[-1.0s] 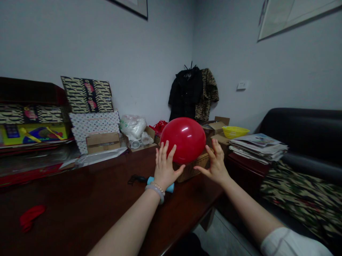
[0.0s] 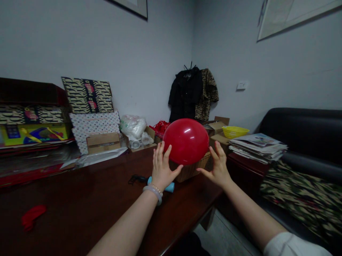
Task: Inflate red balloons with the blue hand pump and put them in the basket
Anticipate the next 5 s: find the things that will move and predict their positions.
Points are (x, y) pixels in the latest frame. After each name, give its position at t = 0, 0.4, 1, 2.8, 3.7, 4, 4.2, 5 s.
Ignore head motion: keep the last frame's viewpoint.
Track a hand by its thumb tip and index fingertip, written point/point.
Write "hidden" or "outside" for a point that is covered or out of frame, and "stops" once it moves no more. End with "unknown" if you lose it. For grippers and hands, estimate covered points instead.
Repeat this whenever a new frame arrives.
smaller red balloon: (33, 215) (33, 215) (33, 215) (33, 215) (58, 228) outside outside outside
left hand: (179, 164)/(171, 146) (178, 166)/(169, 148) (168, 172)/(161, 153) outside (17, 227)/(24, 223) outside outside outside
right hand: (198, 168)/(211, 147) (197, 169)/(211, 149) (192, 172)/(204, 152) outside/(75, 238) (90, 244)/(85, 226) (83, 250)/(81, 233) outside outside

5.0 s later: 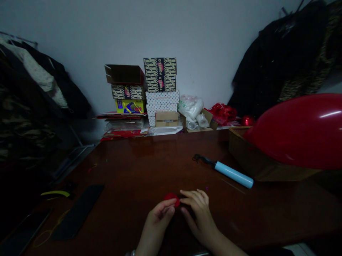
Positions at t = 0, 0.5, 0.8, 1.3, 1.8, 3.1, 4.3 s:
smaller red balloon: (172, 201) (174, 199) (180, 206) (162, 207) (161, 207) (160, 205) (154, 202)
tiny purple band: (207, 188) (207, 188) (207, 188) (207, 188) (207, 188) (178, 213) (199, 186)
left hand: (175, 208)/(177, 202) (179, 212)/(181, 214) (174, 208)/(182, 223) (171, 204)/(181, 204) (165, 199)/(172, 200) (175, 210)/(174, 214) (164, 197)/(166, 201)
right hand: (185, 209)/(181, 203) (187, 208)/(184, 207) (186, 217)/(181, 218) (185, 219)/(179, 218) (216, 185)/(212, 186) (181, 211)/(182, 218) (207, 182)/(204, 182)

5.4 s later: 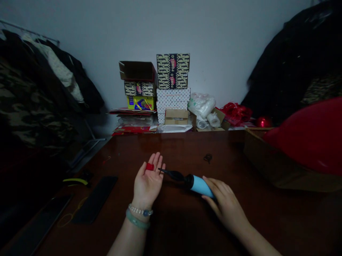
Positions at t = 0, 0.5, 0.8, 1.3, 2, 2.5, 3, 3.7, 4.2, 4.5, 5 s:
smaller red balloon: (150, 167) (157, 173) (156, 172) (156, 176) (148, 186) (131, 187) (127, 174) (119, 179) (105, 179) (95, 181) (116, 172)
blue hand pump: (197, 184) (196, 188) (196, 189) (197, 189) (190, 198) (174, 205) (178, 224) (183, 196) (182, 203) (187, 200) (187, 199)
left hand: (148, 163)/(153, 154) (157, 167)/(163, 159) (155, 166)/(162, 159) (164, 168)/(167, 163) (155, 167)/(165, 171) (144, 164)/(146, 183) (139, 162)/(133, 179) (139, 166)/(143, 185) (131, 166)/(133, 185) (121, 164)/(122, 183) (135, 165)/(139, 186)
right hand: (207, 196)/(205, 178) (205, 200)/(203, 182) (205, 200)/(202, 183) (207, 201)/(204, 183) (202, 209)/(197, 189) (181, 224)/(175, 197) (185, 240)/(181, 235) (191, 205)/(185, 186) (193, 218)/(184, 193) (199, 212)/(191, 189) (198, 209)/(191, 187)

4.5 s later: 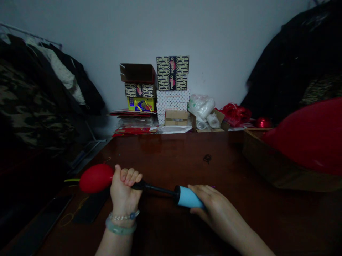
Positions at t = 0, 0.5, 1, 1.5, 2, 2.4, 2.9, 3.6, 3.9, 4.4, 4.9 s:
smaller red balloon: (97, 178) (117, 170) (101, 177) (106, 179) (112, 174) (95, 179) (112, 179) (86, 184) (102, 184) (112, 179) (87, 185)
blue hand pump: (184, 196) (184, 195) (182, 196) (187, 193) (181, 204) (192, 199) (186, 198) (189, 195) (189, 193) (183, 200) (190, 193)
left hand: (122, 163)/(123, 181) (134, 163)/(138, 183) (128, 164)/(130, 183) (132, 164)/(134, 183) (140, 165)/(141, 187) (126, 164)/(124, 183) (140, 166)/(141, 186) (121, 165)/(119, 183) (129, 167)/(127, 184) (143, 166)/(143, 186) (120, 166)/(119, 183)
right hand: (196, 209)/(188, 187) (195, 206)/(188, 185) (195, 210)/(186, 188) (200, 204)/(191, 186) (194, 222)/(185, 198) (209, 216)/(198, 191) (199, 211)/(190, 189) (205, 208)/(195, 187) (203, 203)/(196, 186) (195, 216)/(187, 193) (204, 203)/(198, 185)

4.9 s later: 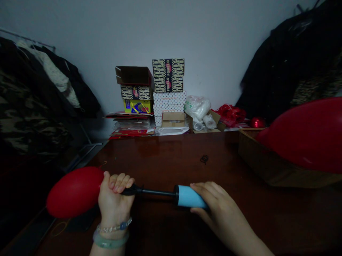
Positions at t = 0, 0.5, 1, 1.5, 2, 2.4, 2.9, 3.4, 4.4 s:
smaller red balloon: (75, 192) (108, 184) (82, 188) (89, 186) (94, 184) (76, 186) (106, 183) (86, 190) (100, 183)
blue hand pump: (183, 196) (178, 203) (180, 202) (180, 203) (175, 208) (180, 202) (176, 207) (180, 204) (175, 205)
left hand: (112, 170)/(110, 189) (137, 171)/(135, 189) (117, 170)/(113, 188) (124, 171)/(119, 188) (132, 171)/(128, 191) (114, 171)/(109, 188) (139, 172)/(136, 192) (119, 171)/(117, 189) (132, 171)/(131, 190)
right hand: (197, 205)/(191, 187) (191, 215)/(183, 195) (195, 217)/(186, 193) (194, 216)/(185, 194) (188, 225)/(181, 198) (197, 215)/(188, 193) (189, 224)/(180, 200) (195, 219)/(186, 196) (190, 221)/(181, 197)

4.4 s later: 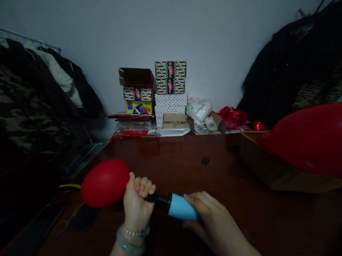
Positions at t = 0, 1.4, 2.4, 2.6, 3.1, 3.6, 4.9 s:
smaller red balloon: (106, 183) (94, 193) (109, 186) (101, 186) (85, 195) (112, 187) (109, 188)
blue hand pump: (178, 206) (184, 202) (183, 205) (180, 207) (187, 199) (182, 206) (179, 206)
left hand: (136, 172)/(135, 191) (128, 172)/(125, 189) (143, 171)/(142, 191) (136, 170)/(134, 190) (123, 174)/(119, 190) (142, 173)/(142, 193) (140, 173)/(139, 191)
right hand: (193, 222)/(184, 198) (199, 216)/(191, 193) (194, 222)/(188, 195) (193, 227)/(188, 197) (203, 212)/(197, 190) (195, 222)/(188, 198) (191, 224)/(186, 199)

